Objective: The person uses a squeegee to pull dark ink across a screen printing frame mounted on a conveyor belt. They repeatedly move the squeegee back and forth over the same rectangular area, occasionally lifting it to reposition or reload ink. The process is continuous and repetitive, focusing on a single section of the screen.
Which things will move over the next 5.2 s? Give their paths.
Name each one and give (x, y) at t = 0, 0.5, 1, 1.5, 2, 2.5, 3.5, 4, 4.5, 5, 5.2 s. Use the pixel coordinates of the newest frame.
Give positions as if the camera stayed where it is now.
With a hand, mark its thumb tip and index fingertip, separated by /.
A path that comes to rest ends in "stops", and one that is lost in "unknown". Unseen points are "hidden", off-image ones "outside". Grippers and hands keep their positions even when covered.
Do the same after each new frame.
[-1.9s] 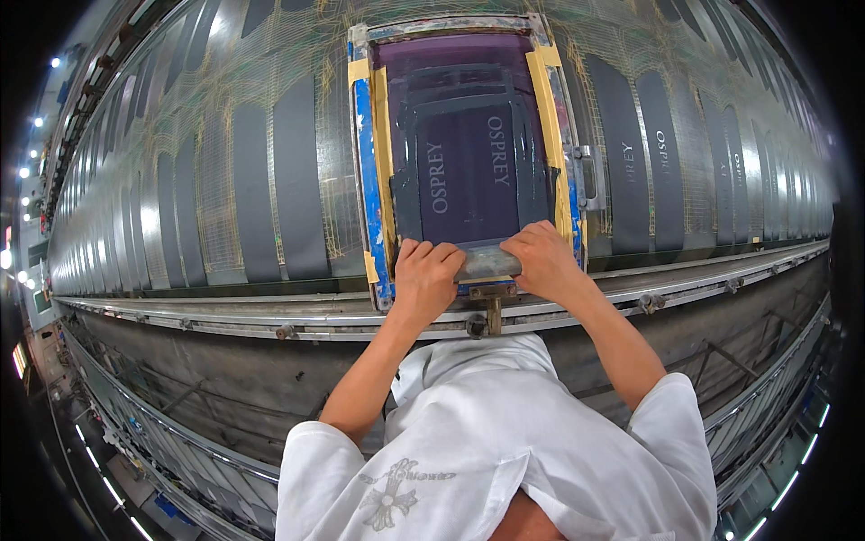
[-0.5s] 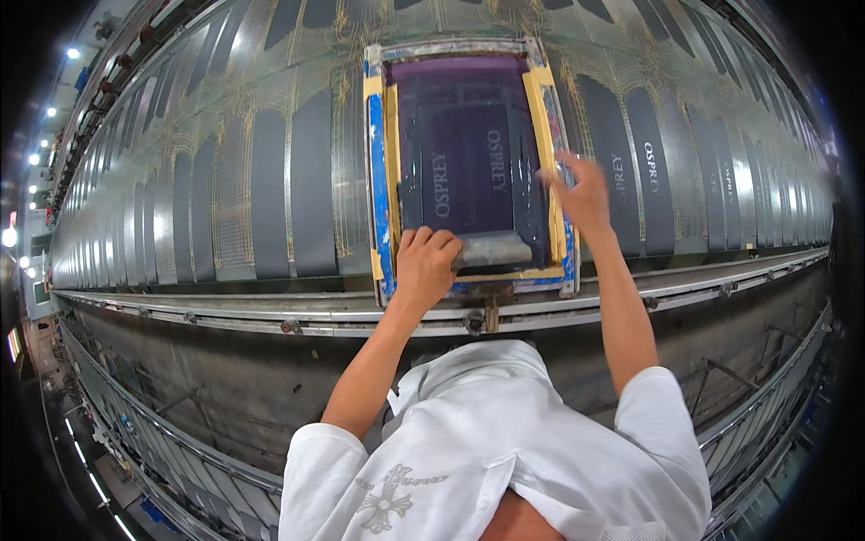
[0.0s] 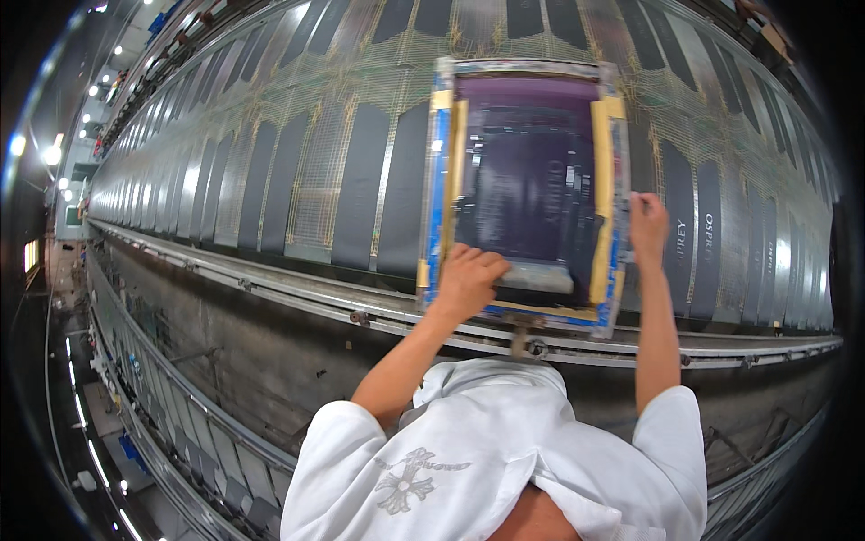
grey squeegee: (524, 276) (375, 280) (392, 191) (401, 138) (387, 265) (404, 126) (383, 261) (304, 239) (262, 260) (277, 161) (276, 149)
screen printing frame with blue and yellow tape: (524, 193) (396, 176) (405, 189) (401, 186) (401, 186) (401, 186) (411, 189) (317, 177) (284, 181) stops
left hand: (484, 282)/(502, 267) (346, 288)/(357, 274) (361, 195)/(373, 185) (384, 146)/(382, 138) (358, 267)/(368, 256) (384, 136)/(384, 125) (358, 265)/(365, 254) (284, 248)/(288, 234) (248, 264)/(250, 254) (264, 168)/(266, 162) (267, 158)/(268, 152)
right hand: (631, 195)/(633, 200) (488, 177)/(494, 181) (485, 182)/(495, 185) (419, 144)/(425, 136) (415, 276)/(407, 256) (423, 134)/(427, 128) (502, 180)/(515, 186) (399, 165)/(407, 173) (346, 169)/(357, 174) (290, 154)/(306, 147) (279, 155)/(289, 142)

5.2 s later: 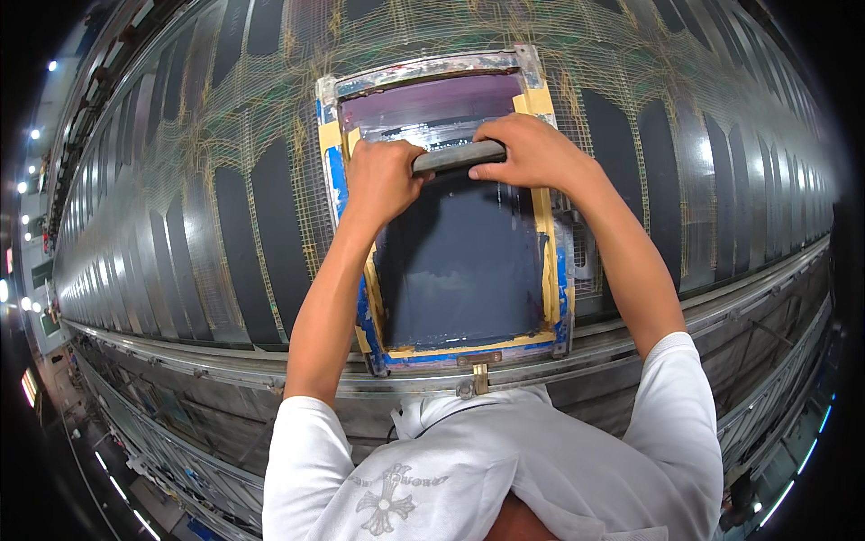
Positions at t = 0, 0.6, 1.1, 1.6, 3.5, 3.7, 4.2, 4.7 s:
grey squeegee: (453, 158) (473, 319) (447, 137) (465, 259) (279, 242) (270, 222) (293, 320) (334, 313)
screen printing frame with blue and yellow tape: (446, 210) (446, 210) (446, 210) (446, 210) (300, 232) (303, 233) (297, 235) (295, 243)
left hand: (424, 176)/(422, 164) (437, 331)/(451, 317) (424, 155)/(418, 139) (432, 266)/(438, 257) (260, 258)/(264, 246) (259, 239)/(255, 229) (260, 304)/(278, 301) (317, 288)/(337, 298)
right hand: (482, 172)/(484, 146) (509, 324)/(495, 305) (477, 145)/(479, 133) (502, 256)/(489, 241) (390, 210)/(403, 204) (392, 210)/(404, 203) (376, 205)/(388, 197) (382, 219)/(396, 209)

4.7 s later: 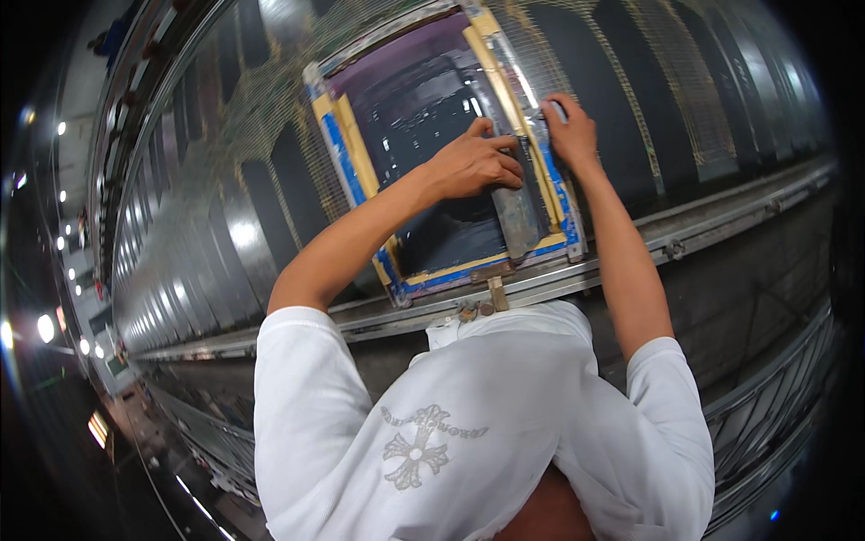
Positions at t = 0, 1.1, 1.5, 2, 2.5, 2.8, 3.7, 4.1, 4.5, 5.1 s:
grey squeegee: (511, 203) (382, 229) (455, 185) (437, 128) (429, 110) (474, 225) (437, 141) (471, 228) (462, 226) (323, 293)
screen printing frame with blue and yellow tape: (441, 151) (438, 149) (439, 147) (433, 145) (433, 145) (433, 145) (433, 145) (433, 145) (432, 150) (302, 194)
left hand: (488, 180)/(513, 185) (398, 249)/(382, 256) (458, 220)/(444, 218) (408, 148)/(412, 131) (411, 133)/(410, 123) (449, 247)/(452, 228) (413, 161)/(418, 146) (440, 255)/(444, 228) (434, 252)/(434, 229) (308, 309)/(305, 296)
right hand: (541, 103)/(547, 98) (530, 101)/(534, 94) (535, 100)/(539, 93) (515, 100)/(526, 84) (463, 111)/(464, 98) (513, 216)/(496, 203) (474, 133)/(469, 125) (521, 134)/(534, 117) (543, 74)/(550, 81) (369, 149)/(380, 146)

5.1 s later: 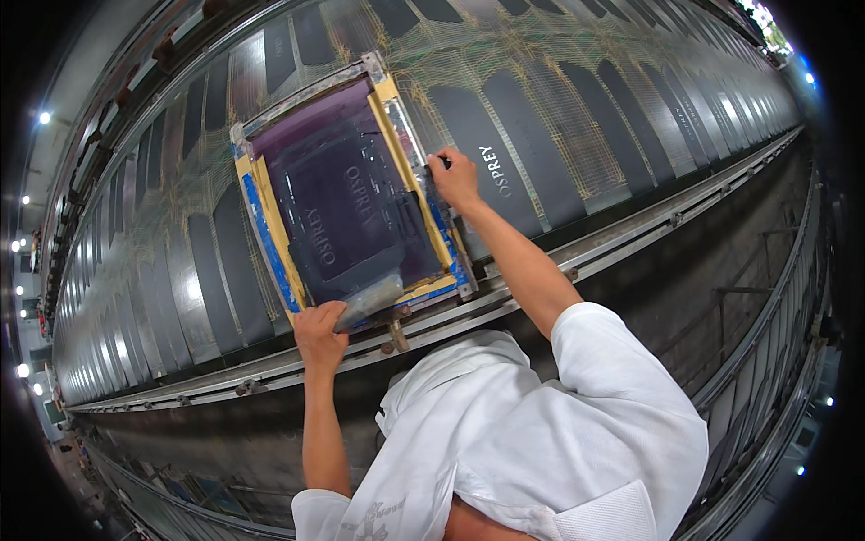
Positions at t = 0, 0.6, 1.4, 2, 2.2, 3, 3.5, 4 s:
grey squeegee: (364, 303) (364, 235) (340, 183) (352, 212) (336, 160) (380, 278) (376, 278) (247, 332)
screen printing frame with blue and yellow tape: (349, 196) (358, 209) (352, 211) (352, 211) (352, 211) (352, 211) (351, 209) (233, 270)
left hand: (340, 325)/(344, 306) (338, 260)/(341, 236) (326, 203)/(327, 197) (332, 230)/(331, 218) (320, 179)/(316, 171) (357, 302)/(358, 280) (353, 303)/(353, 283) (236, 349)/(232, 336)
right hand: (431, 156)/(436, 159) (444, 167)/(453, 172) (368, 183)/(368, 176) (380, 209)/(376, 200) (361, 160)/(361, 152) (395, 264)/(396, 236) (452, 144)/(460, 152) (289, 216)/(299, 218)

